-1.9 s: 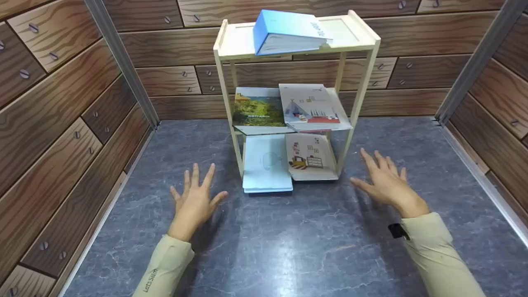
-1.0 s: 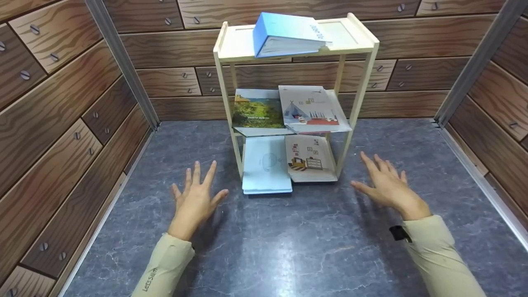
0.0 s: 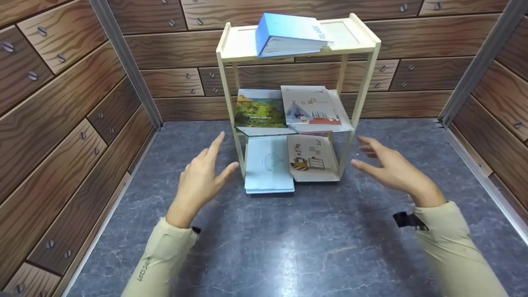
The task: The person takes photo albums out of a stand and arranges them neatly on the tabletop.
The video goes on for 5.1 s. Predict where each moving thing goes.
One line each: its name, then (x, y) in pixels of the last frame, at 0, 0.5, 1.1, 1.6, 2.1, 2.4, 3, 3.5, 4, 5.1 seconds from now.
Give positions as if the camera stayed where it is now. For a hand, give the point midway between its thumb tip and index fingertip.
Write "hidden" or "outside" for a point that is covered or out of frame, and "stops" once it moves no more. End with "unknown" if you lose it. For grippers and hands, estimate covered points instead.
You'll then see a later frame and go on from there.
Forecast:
left hand: (240, 152) (250, 127) (258, 106) (262, 94) (266, 86) (269, 81) (275, 75) (276, 73) (275, 75) (274, 78)
right hand: (360, 153) (359, 131) (352, 110) (347, 92) (341, 79) (336, 72) (329, 64) (326, 64) (325, 65) (334, 61)

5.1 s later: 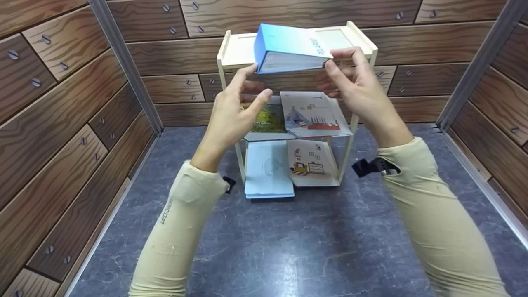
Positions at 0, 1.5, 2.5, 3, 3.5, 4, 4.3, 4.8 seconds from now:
blue Polaroid photo album: (292, 48) (290, 53) (293, 67) (305, 76) (320, 95) (334, 112) (344, 121) (360, 136)
left hand: (273, 84) (271, 93) (276, 103) (286, 111) (301, 128) (315, 142) (324, 151) (338, 164)
right hand: (332, 68) (330, 85) (332, 102) (344, 112) (358, 129) (371, 145) (379, 153) (394, 168)

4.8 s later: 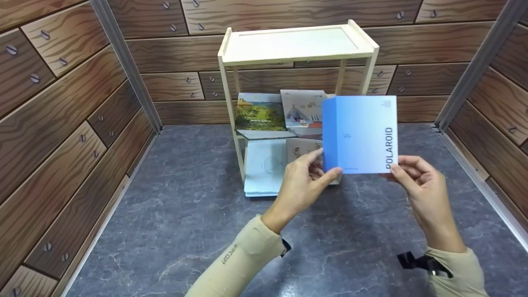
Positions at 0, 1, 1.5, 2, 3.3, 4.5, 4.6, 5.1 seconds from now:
blue Polaroid photo album: (361, 134) (369, 155) (376, 164) (384, 169) (374, 167) stops
left hand: (338, 162) (355, 180) (362, 188) (368, 191) (359, 199) (349, 203) stops
right hand: (394, 167) (410, 188) (417, 196) (422, 200) (409, 191) (405, 183) stops

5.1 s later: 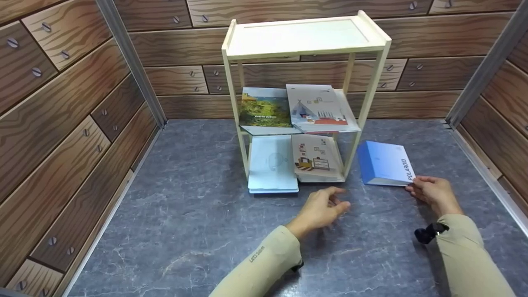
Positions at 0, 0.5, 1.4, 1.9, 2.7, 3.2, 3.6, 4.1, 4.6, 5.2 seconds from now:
blue Polaroid photo album: (385, 163) (386, 165) (376, 177) stops
left hand: (353, 201) (350, 200) (339, 187) (328, 174) (311, 150) (306, 142) (307, 139) stops
right hand: (416, 182) (416, 183) (415, 173) (401, 164) (374, 151) (365, 142) stops

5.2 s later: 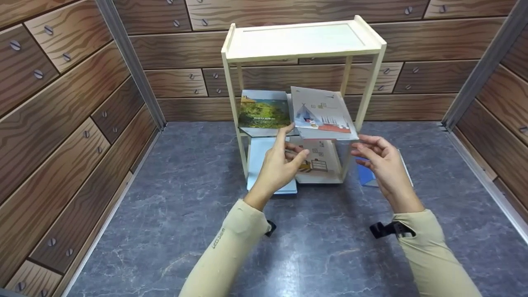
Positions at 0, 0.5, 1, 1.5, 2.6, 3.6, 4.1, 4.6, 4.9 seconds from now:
white album with teepee illustration: (322, 113) (324, 117) (323, 118) (321, 118) (326, 119) (329, 127) (331, 138) (333, 147) (334, 154)
left hand: (309, 141) (311, 143) (306, 138) (302, 134) (309, 144) (311, 160) (314, 173) (315, 183) (317, 190)
right hand: (361, 144) (364, 147) (363, 146) (361, 144) (362, 149) (365, 161) (368, 171) (370, 180) (372, 186)

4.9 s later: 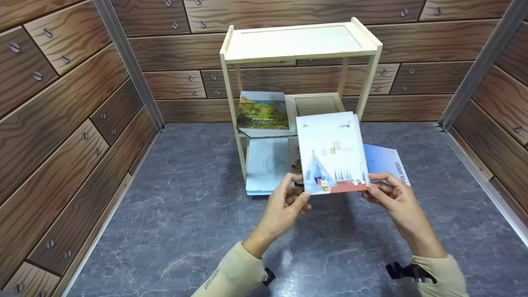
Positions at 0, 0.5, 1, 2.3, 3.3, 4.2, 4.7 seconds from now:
white album with teepee illustration: (332, 153) (337, 163) (347, 174) (361, 200) (364, 210) (368, 212) (371, 213)
left hand: (315, 189) (318, 198) (328, 209) (343, 227) (349, 232) (353, 236) (356, 236)
right hand: (370, 185) (374, 195) (383, 207) (397, 230) (399, 237) (402, 240) (407, 240)

